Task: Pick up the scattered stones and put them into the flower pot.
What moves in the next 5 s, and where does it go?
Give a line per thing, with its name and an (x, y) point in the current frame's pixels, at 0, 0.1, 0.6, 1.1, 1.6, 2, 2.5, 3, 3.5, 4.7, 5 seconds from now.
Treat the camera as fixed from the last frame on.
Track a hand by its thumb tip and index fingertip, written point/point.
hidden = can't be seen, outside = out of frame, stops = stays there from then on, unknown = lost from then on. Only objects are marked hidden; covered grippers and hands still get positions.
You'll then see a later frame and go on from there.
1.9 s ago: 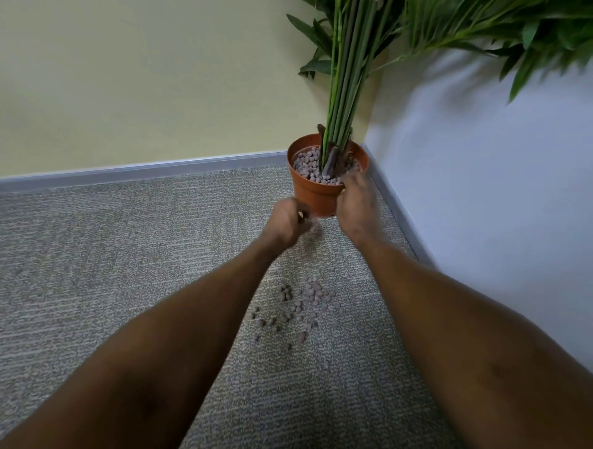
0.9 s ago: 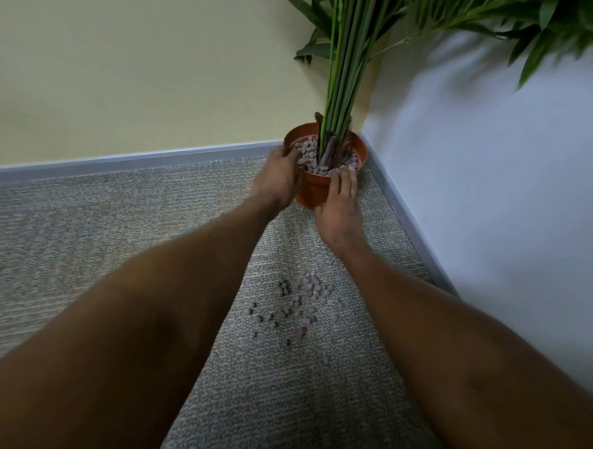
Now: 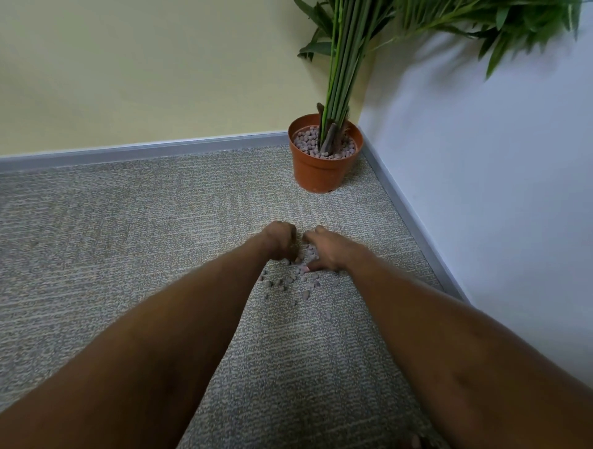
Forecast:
handful of small pinkish stones: (309, 253) (308, 254) (307, 251) (317, 190) (320, 142) (320, 142) hidden hidden hidden hidden hidden
handful of small pinkish stones: (293, 257) (295, 257) (293, 257) (295, 252) (297, 251) (298, 250) (291, 233) (310, 136) (308, 137) hidden hidden
handful of small pinkish stones: hidden hidden hidden (311, 268) (311, 268) (311, 268) (311, 268) (311, 268) (311, 268) (311, 268) (297, 267)
left hand: (294, 260)/(289, 243) (294, 266)/(292, 250) (291, 262)/(290, 252) (287, 260)/(291, 257) (288, 258)/(293, 257) (292, 256)/(295, 255) (289, 238)/(291, 236) (313, 148)/(315, 144) (312, 141)/(308, 132) (274, 291)/(272, 262) (287, 287)/(286, 274)
right hand: (308, 271)/(306, 240) (308, 267)/(303, 241) (311, 255)/(304, 252) (316, 193)/(312, 191) (317, 148)/(316, 135) (317, 147)/(318, 133) (325, 159)/(328, 149) (316, 178)/(332, 155) (315, 180)/(331, 155) (302, 283)/(292, 260) (301, 267)/(297, 269)

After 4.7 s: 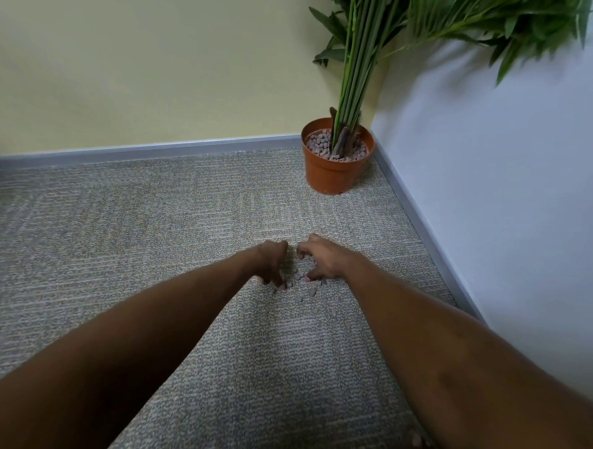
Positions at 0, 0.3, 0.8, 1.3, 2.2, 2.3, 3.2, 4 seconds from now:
handful of small pinkish stones: (305, 274) (305, 264) (306, 258) (356, 156) (355, 147) hidden hidden hidden
left hand: (282, 287)/(281, 259) (294, 283)/(294, 271) (297, 277)/(301, 272) (300, 278)/(303, 272) (291, 274)/(297, 274) (290, 273)/(295, 272) (320, 145)/(321, 140) (296, 161)/(296, 163)
right hand: (309, 280)/(300, 258) (308, 264)/(304, 266) (314, 256)/(311, 263) (358, 159)/(353, 155) (358, 152)/(349, 148) (356, 151)/(348, 149) (313, 225)/(319, 211) (323, 224)/(321, 219)

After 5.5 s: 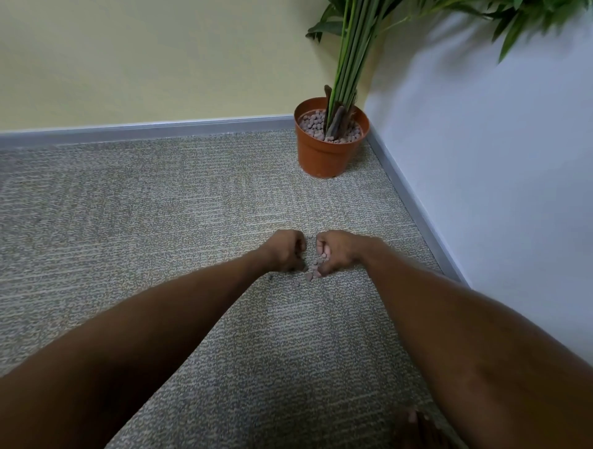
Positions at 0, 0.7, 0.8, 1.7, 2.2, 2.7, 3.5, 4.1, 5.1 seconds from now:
handful of small pinkish stones: (322, 258) (315, 246) (314, 245) (326, 217) (357, 131) hidden hidden hidden hidden
handful of small pinkish stones: hidden hidden hidden hidden hidden (307, 278) (307, 278) (307, 278) (285, 267)
left hand: (299, 268)/(299, 254) (303, 261)/(304, 258) (303, 260)/(305, 257) (307, 244)/(309, 244) (313, 250)/(312, 249) (309, 168)/(313, 168) (311, 159)/(310, 161) (292, 280)/(292, 267) (280, 276)/(288, 278)
right hand: (322, 275)/(324, 255) (317, 260)/(317, 255) (317, 256)/(317, 255) (319, 207)/(320, 204) (361, 132)/(351, 129) (367, 152)/(358, 154) (328, 281)/(335, 269) (320, 304)/(320, 273) (322, 237)/(320, 235)

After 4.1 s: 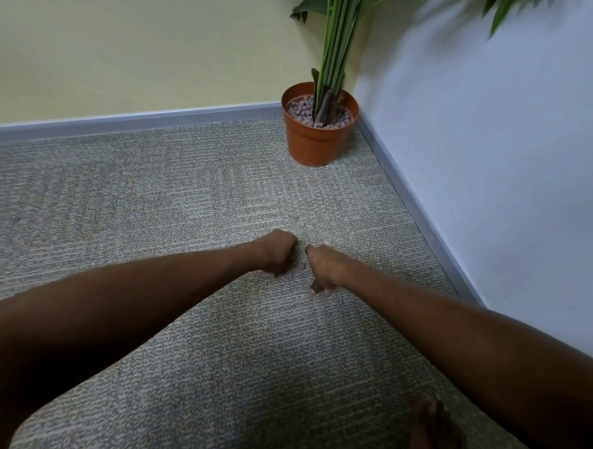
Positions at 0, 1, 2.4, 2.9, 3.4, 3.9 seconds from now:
handful of small pinkish stones: (300, 268) (277, 258) (285, 207) (312, 184) (307, 148) (318, 112)
left hand: (284, 271)/(284, 258) (273, 268)/(281, 270) (283, 212)/(287, 210) (312, 188)/(317, 182) (265, 163)/(271, 160) (267, 211)/(269, 208)
right hand: (314, 294)/(314, 263) (313, 226)/(311, 224) (289, 229)/(292, 241) (308, 182)/(294, 173) (304, 139)/(298, 132) (310, 107)/(315, 111)

